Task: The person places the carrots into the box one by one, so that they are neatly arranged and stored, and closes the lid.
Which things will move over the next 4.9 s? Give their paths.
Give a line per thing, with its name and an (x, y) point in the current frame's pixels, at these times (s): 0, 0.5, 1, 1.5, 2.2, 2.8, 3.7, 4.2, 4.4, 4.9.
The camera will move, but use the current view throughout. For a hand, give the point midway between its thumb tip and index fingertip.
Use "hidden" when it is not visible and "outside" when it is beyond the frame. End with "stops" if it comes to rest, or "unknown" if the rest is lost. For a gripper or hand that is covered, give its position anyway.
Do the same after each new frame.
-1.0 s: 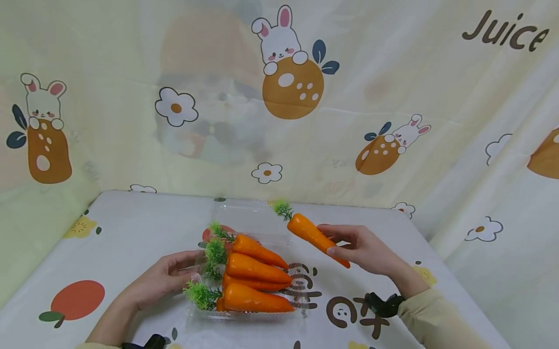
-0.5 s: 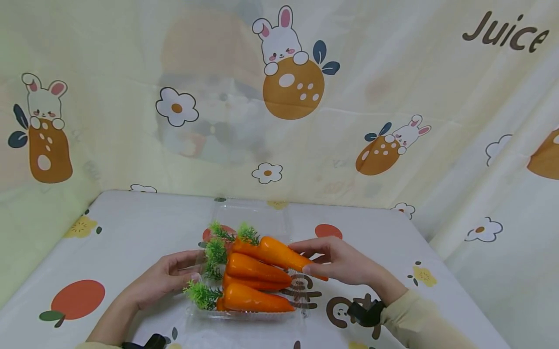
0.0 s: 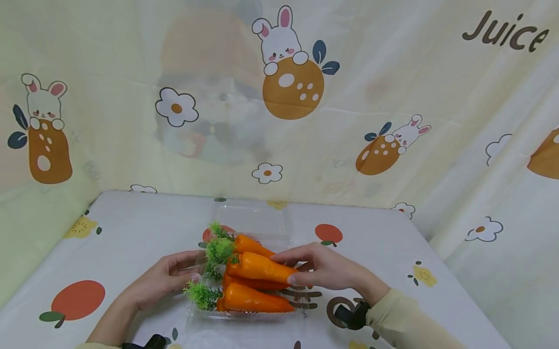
right hand: (288, 266) (286, 269) (286, 269) (280, 272) (274, 274) (274, 278) (280, 275) (293, 259) (299, 251) (314, 234)

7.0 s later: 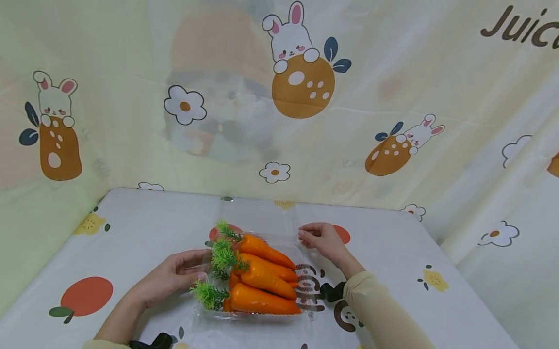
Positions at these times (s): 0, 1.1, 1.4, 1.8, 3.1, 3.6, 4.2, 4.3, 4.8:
left hand: (221, 261) (222, 261) (222, 261) (222, 261) (208, 215) (217, 252) (211, 285) (210, 289) (212, 294)
right hand: (308, 230) (311, 230) (312, 231) (312, 235) (313, 240) (316, 244) (324, 251) (326, 256) (329, 285)

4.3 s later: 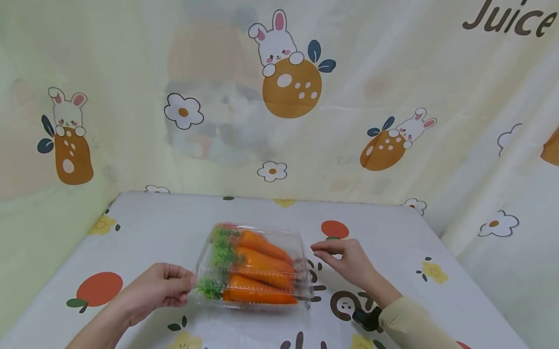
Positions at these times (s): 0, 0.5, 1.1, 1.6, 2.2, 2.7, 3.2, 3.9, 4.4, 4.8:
left hand: (209, 280) (211, 284) (211, 285) (210, 287) (208, 292) (212, 295) (213, 299) (208, 297) stops
right hand: (321, 249) (321, 275) (322, 298) (320, 306) (312, 307) stops

